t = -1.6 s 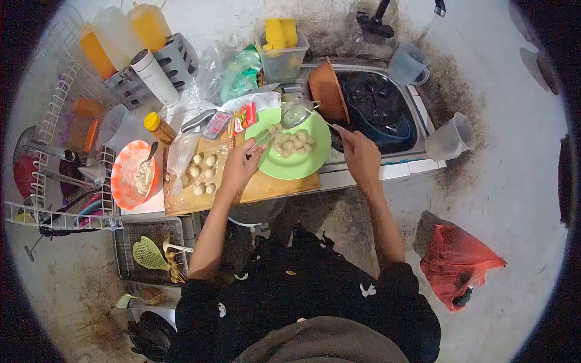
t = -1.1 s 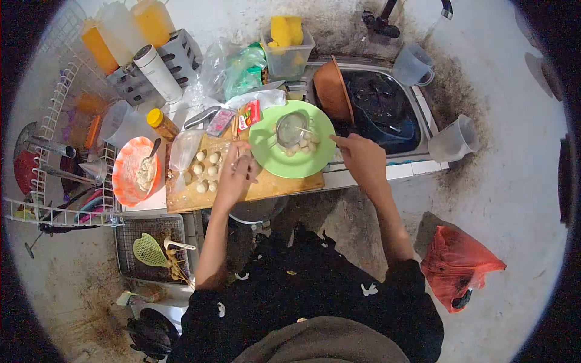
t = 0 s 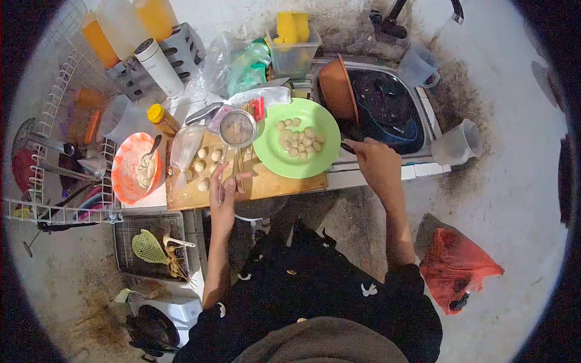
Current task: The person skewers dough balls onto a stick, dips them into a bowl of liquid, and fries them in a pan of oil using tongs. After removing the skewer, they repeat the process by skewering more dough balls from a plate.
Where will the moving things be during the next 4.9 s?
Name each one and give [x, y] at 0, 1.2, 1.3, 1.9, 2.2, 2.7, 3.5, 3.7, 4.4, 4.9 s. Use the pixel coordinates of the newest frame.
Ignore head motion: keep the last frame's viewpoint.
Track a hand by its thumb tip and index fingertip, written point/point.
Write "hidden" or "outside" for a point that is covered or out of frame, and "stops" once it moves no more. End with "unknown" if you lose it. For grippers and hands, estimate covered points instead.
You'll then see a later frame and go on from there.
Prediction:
metal strainer tongs: [236, 134] [239, 144] stops
bamboo skewer with dough pieces: [329, 144] [314, 132] [313, 132] [310, 126] [306, 125] [337, 162] [340, 173] [336, 172] [341, 170] [337, 162]
left hand: [233, 178]/[226, 163] [255, 190]/[237, 166] [255, 190]/[237, 166] [252, 187]/[233, 164] [252, 185]/[236, 166] [271, 188]/[253, 167] [284, 181]/[257, 156] unknown
right hand: [359, 155]/[348, 149] [340, 134]/[333, 132] [340, 132]/[333, 131] [329, 122]/[329, 123] [332, 125]/[329, 122] [372, 180]/[365, 170] [372, 194]/[361, 181] [366, 191]/[356, 178] [364, 184]/[355, 172] [363, 172]/[352, 165]

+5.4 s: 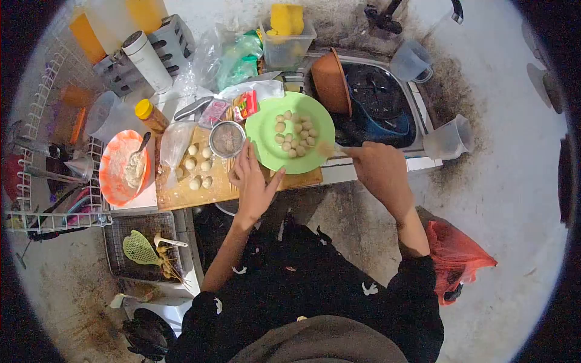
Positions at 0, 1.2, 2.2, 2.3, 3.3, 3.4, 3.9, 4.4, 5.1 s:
bamboo skewer with dough pieces: [332, 150] [303, 140] [344, 174] [343, 173] [323, 159] [322, 158] [324, 149] [318, 142] [308, 136]
right hand: [360, 157]/[350, 153] [324, 142]/[326, 143] [374, 191]/[362, 179] [373, 187]/[362, 176] [344, 164]/[345, 166] [345, 165]/[343, 164] [353, 154]/[344, 151] [345, 144]/[339, 144] [328, 133]/[326, 134]

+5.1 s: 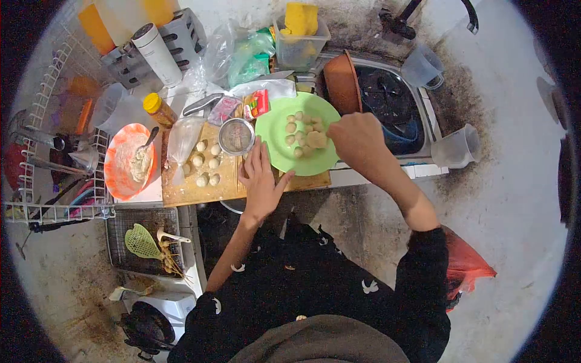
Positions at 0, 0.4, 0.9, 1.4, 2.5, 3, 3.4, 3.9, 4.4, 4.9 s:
bamboo skewer with dough pieces: [320, 139] [338, 146] [357, 167] [354, 161] [340, 154] [341, 134] [340, 128] [331, 117] [327, 118] [308, 125]
right hand: [340, 137]/[338, 138] [368, 149]/[359, 148] [389, 176]/[377, 168] [380, 165]/[371, 162] [364, 160]/[363, 161] [371, 137]/[358, 133] [365, 131]/[356, 128] [357, 119]/[348, 117] [357, 120]/[346, 117] [334, 121]/[325, 118]

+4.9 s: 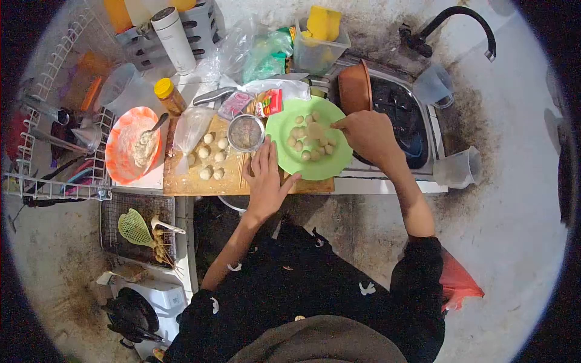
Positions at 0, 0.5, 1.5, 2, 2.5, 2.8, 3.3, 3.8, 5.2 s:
bamboo skewer with dough pieces: [320, 130] [310, 131] [350, 173] [348, 194] [352, 194] [350, 190] [353, 185] [355, 176] [355, 165]
right hand: [347, 129]/[338, 126] [337, 127]/[329, 127] [378, 192]/[370, 183] [367, 217]/[364, 208] [367, 217]/[364, 208] [365, 214]/[363, 205] [373, 211]/[370, 197] [385, 194]/[376, 184] [371, 189]/[366, 179]

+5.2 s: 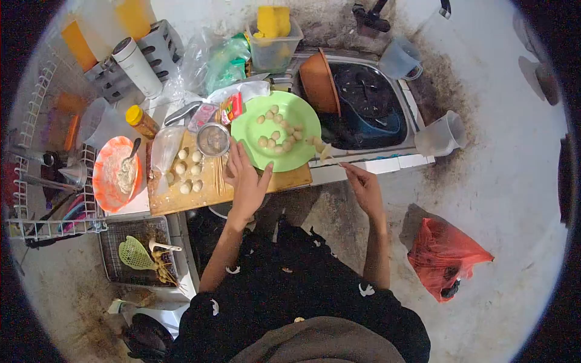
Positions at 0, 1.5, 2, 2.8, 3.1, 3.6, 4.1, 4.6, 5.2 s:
bamboo skewer with dough pieces: [326, 152] [270, 159] [270, 161] [268, 164] [270, 163] [270, 164] [274, 162] [271, 167] [272, 169]
left hand: [270, 166]/[239, 143] [264, 171]/[259, 165] [263, 176]/[260, 169] [255, 173]/[253, 164] [260, 174]/[258, 163] [263, 175]/[259, 165] [255, 167]/[250, 154] [262, 159]/[260, 155] [264, 165]/[263, 163]
right hand: [347, 172]/[341, 164] [285, 187]/[284, 188] [282, 188]/[282, 190] [279, 193]/[279, 197] [279, 193]/[280, 198] [280, 193]/[280, 197] [285, 191]/[282, 194] [283, 193]/[283, 197] [286, 192]/[283, 185]

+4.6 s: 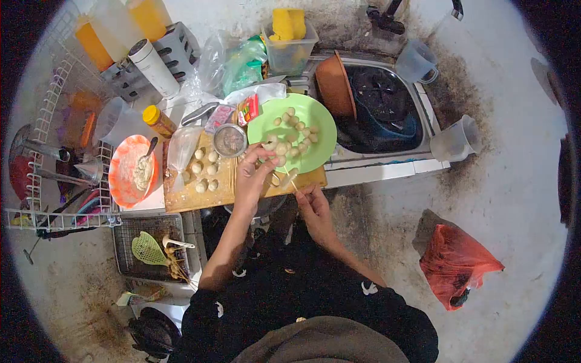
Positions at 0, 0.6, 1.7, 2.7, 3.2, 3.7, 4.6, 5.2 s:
bamboo skewer with dough pieces: [286, 169] [287, 171] [283, 172] [284, 171] [283, 169] [281, 170] [283, 170] [196, 262]
left hand: [277, 161]/[275, 157] [279, 167]/[278, 164] [266, 157]/[274, 149] [285, 176]/[264, 151] [281, 172]/[253, 148] [291, 184]/[261, 154] [298, 192]/[281, 171] [214, 275]/[190, 277]
right hand: [297, 195]/[297, 199] [300, 194]/[297, 187] [303, 198]/[297, 181] [305, 195]/[310, 184] [304, 193]/[308, 183] [302, 194]/[306, 184] [305, 197]/[308, 188] [244, 279]/[240, 279]

